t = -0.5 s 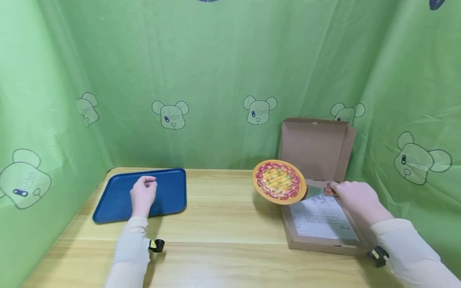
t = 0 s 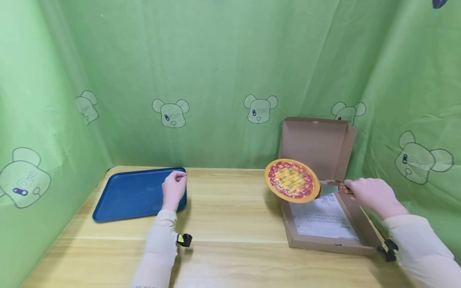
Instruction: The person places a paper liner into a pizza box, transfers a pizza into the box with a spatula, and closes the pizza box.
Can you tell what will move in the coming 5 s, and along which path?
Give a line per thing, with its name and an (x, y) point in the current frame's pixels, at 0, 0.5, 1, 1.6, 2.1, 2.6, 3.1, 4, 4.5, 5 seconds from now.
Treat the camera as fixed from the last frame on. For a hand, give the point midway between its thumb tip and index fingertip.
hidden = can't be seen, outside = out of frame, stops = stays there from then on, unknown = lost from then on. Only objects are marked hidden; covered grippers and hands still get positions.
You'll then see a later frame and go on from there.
round toy pizza: (292, 180) (303, 178) (303, 179) (303, 179) (303, 179) (304, 182) (304, 183) (302, 191) stops
metal spatula with wooden handle: (328, 190) (339, 189) (339, 189) (339, 189) (339, 189) (339, 190) (338, 190) (337, 197) stops
cardboard pizza box: (322, 187) (322, 187) (322, 187) (322, 187) (322, 187) (299, 185) (303, 177) (304, 175) stops
left hand: (198, 175) (229, 180) (245, 187) (275, 204) (285, 211) (281, 207) (277, 198) stops
right hand: (357, 192) (369, 193) (370, 193) (368, 192) (367, 192) (368, 192) (367, 193) (366, 197) (366, 196) (367, 190)

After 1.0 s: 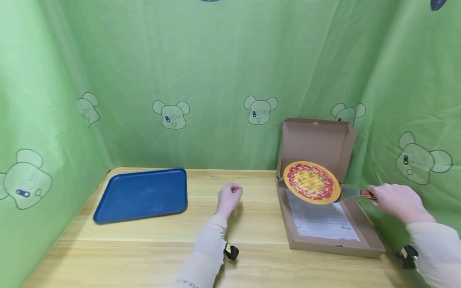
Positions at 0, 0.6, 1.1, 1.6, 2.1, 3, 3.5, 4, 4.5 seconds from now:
round toy pizza: (312, 182) (312, 182) (312, 183) (313, 186) (312, 186) (311, 195) stops
metal spatula with wooden handle: (349, 194) (349, 194) (348, 194) (349, 195) (348, 195) (347, 202) stops
cardboard pizza box: (322, 205) (322, 205) (322, 205) (307, 185) (312, 177) stops
left hand: (253, 189) (283, 207) (293, 214) (289, 210) (285, 201) stops

